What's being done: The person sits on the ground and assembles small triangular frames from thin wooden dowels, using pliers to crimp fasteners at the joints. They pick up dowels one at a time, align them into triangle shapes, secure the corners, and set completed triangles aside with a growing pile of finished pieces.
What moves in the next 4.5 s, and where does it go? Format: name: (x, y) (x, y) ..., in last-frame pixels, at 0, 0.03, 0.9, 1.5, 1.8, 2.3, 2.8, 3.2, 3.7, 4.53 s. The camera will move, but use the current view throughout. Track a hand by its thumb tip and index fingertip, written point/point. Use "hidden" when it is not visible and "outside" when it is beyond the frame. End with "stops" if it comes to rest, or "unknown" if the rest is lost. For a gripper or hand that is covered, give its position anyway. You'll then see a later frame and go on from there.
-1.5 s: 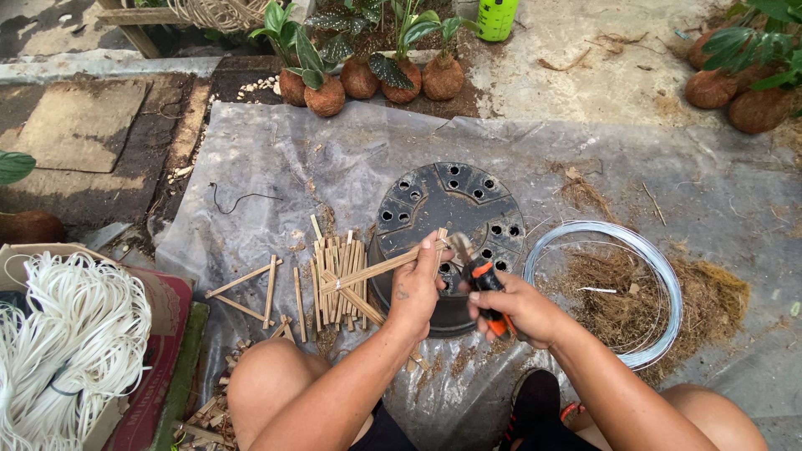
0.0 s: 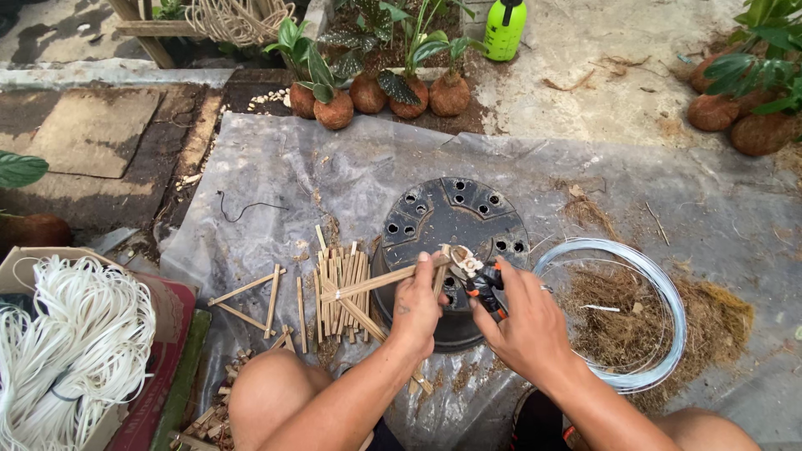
wooden stick triangle frame: (383, 292) (384, 292) (381, 287) (382, 282) (383, 282) (383, 284) (386, 274) (399, 269) (447, 309) (488, 243)
orange and black cutting pliers: (481, 281) (483, 281) (470, 284) (508, 295) (505, 291) (476, 289) (524, 227) (494, 246) stops
left hand: (423, 257)/(446, 261) (423, 257)/(447, 260) (425, 255)/(449, 263) (425, 251)/(449, 251) (427, 253)/(451, 253) (427, 253)/(453, 265) (444, 259)/(458, 265) (468, 300)/(462, 305) (470, 384)/(452, 370) (456, 272)/(463, 264)
right hand: (478, 304)/(503, 257) (478, 304)/(503, 257) (490, 320)/(488, 295) (519, 325)/(506, 279) (513, 318)/(504, 272) (489, 313)/(476, 284) (521, 249)/(534, 233) (488, 271)/(509, 237) (510, 288)/(505, 288) (562, 249)/(554, 245)

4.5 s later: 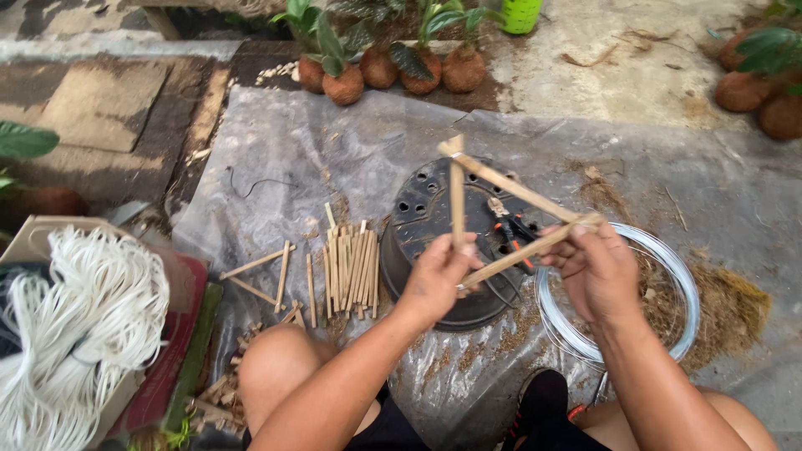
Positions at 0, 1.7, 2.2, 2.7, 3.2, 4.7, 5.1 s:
wooden stick triangle frame: (504, 219) (258, 275) (265, 270) (275, 267) stops
left hand: (470, 249)/(477, 241) (262, 275)/(261, 279) (263, 281)/(258, 281) (276, 279)/(272, 288) (274, 272)/(256, 273) (318, 263)/(311, 266) (316, 257)/(311, 261)
right hand: (582, 227)/(574, 223) (525, 228)/(531, 227) (516, 229)/(524, 224) (511, 256)/(518, 240) (512, 252)/(522, 238) (481, 272)/(483, 248) (480, 274)/(482, 249)

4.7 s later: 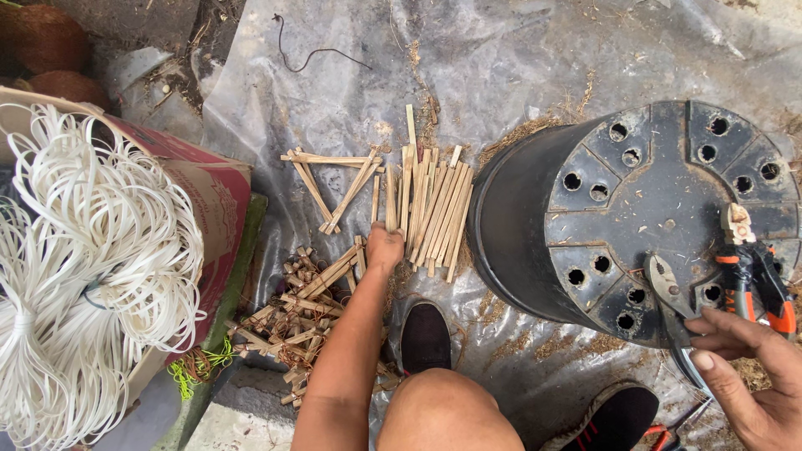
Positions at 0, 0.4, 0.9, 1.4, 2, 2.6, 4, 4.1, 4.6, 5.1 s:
thin wooden stick: hidden hidden hidden hidden (428, 203) (434, 202) outside outside outside outside
thin wooden stick: hidden hidden hidden hidden (425, 206) (432, 205) outside (784, 262) (752, 276) (731, 270)
thin wooden stick: hidden hidden hidden hidden hidden (440, 206) outside outside (786, 336) (762, 341)
left hand: (402, 219)/(390, 217) (403, 211)/(392, 211) (421, 219)/(409, 216) (424, 226)/(416, 221) (434, 233)/(417, 224) (438, 236)/(423, 224) (753, 309)/(731, 311) (743, 300)/(716, 300) (719, 298)/(695, 295) (685, 294)/(681, 274)
right hand: (698, 353)/(713, 312) (694, 355)/(710, 312) (688, 356)/(702, 312) (690, 359)/(704, 314) (684, 356)/(700, 313) (680, 360)/(696, 318) outside/(799, 270) outside outside/(791, 300) (782, 322)/(771, 308)

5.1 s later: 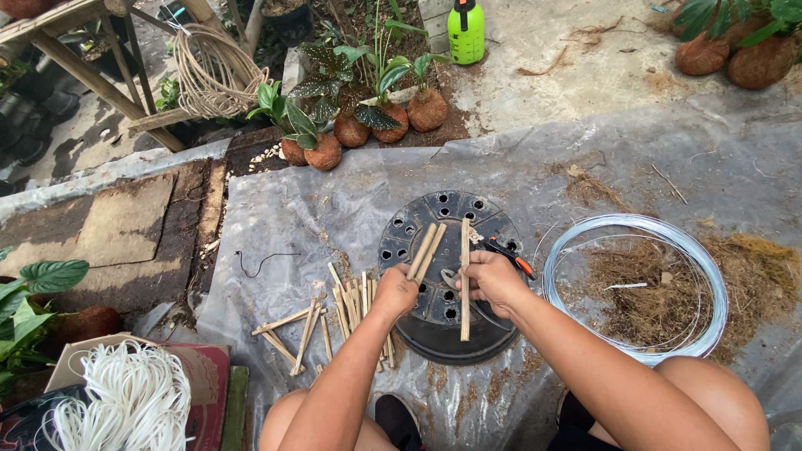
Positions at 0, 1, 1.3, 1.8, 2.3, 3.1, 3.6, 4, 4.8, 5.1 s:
thin wooden stick: (430, 256) (465, 281) (446, 332) (419, 320) (441, 286) (449, 286) (447, 289) (439, 266) (453, 274) (455, 289)
thin wooden stick: (465, 279) (497, 280) (476, 308) (494, 314) (480, 298) (475, 301) (474, 308) (470, 308) (480, 310) (482, 325)
left hand: (415, 276)/(417, 268) (464, 286)/(468, 284) (449, 285)/(460, 283) (420, 277)/(415, 249) (440, 290)/(448, 287) (449, 293)/(452, 295) (457, 293)/(454, 303) (442, 280)/(444, 280) (453, 291)/(451, 298) (455, 306)/(451, 296)
right hand: (461, 266)/(457, 263) (493, 262)/(481, 265) (474, 302)/(470, 290) (495, 302)/(482, 298) (488, 308)/(481, 320) (478, 307)/(476, 320) (475, 310)/(476, 327) (591, 241)/(572, 237) (723, 273)/(713, 260) (612, 323)/(611, 315)

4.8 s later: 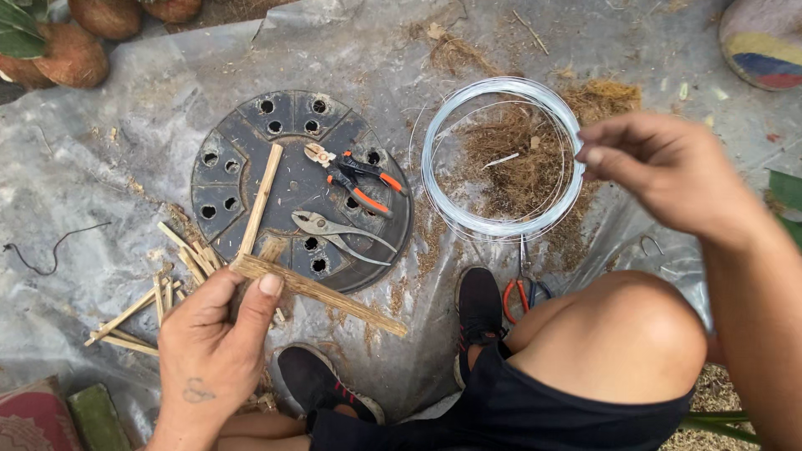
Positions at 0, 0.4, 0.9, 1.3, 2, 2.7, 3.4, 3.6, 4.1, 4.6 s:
thin wooden stick: (266, 257) (287, 263) (314, 268) (317, 282) (323, 304) (299, 356) (276, 340) (287, 333) (290, 339) (294, 341)
thin wooden stick: (321, 294) (337, 299) (353, 297) (356, 313) (359, 342) (346, 433) (334, 418) (352, 394) stops
short piece of thin wire: (411, 144) (411, 144) (411, 144) (413, 101) outside (471, 165) (360, 284) (375, 292) stops
left hand: (271, 285)/(275, 290) (292, 290)/(286, 274) (316, 284)/(305, 268) unknown
right hand: (599, 158)/(588, 143) (491, 218)/(489, 208) (423, 110)/(426, 104) (418, 56)/(420, 39) outside (494, 229)/(461, 176) (338, 355)/(321, 298) (333, 357)/(323, 339) (336, 358)/(328, 335) (340, 358)/(332, 340)

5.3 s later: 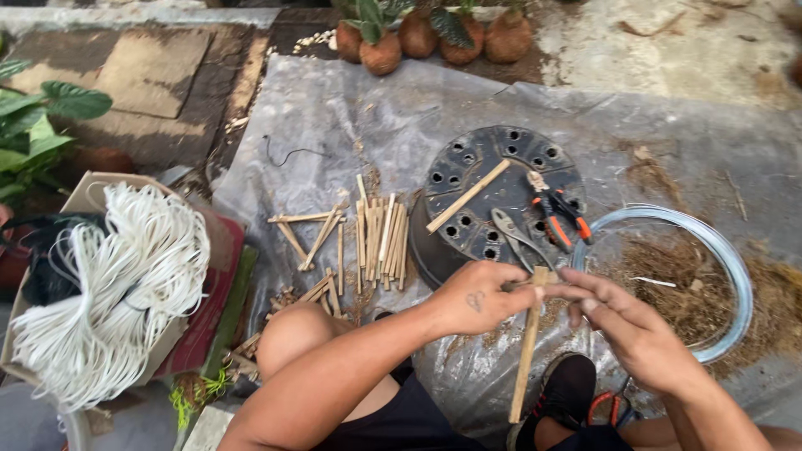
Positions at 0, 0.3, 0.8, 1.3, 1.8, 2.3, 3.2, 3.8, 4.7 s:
thin wooden stick: (524, 283) (520, 284) (549, 275) (535, 262) (542, 267) (550, 250) (531, 268) (536, 268) (553, 298)
thin wooden stick: (528, 345) (532, 353) (535, 350) (545, 338) (551, 345) (550, 326) (528, 335) (530, 334) (509, 361)
short piece of thin wire: hidden hidden hidden hidden hidden (552, 270) (544, 282) (545, 279) (542, 295)
left hand: (542, 293)/(522, 301) (539, 295)/(532, 294) (534, 283)/(534, 289) (544, 274)/(549, 276) (548, 281)/(552, 288) (544, 266)/(542, 273) (541, 281)/(530, 296) (546, 278)/(534, 284) (540, 307)/(530, 317)
right hand: (588, 305)/(565, 272) (563, 299)/(549, 261) (557, 297)/(570, 241) (553, 291)/(553, 239) (542, 297)/(552, 240) (562, 282)/(551, 274) (551, 288)/(547, 300) (550, 286)/(546, 296) (545, 293)/(535, 295)

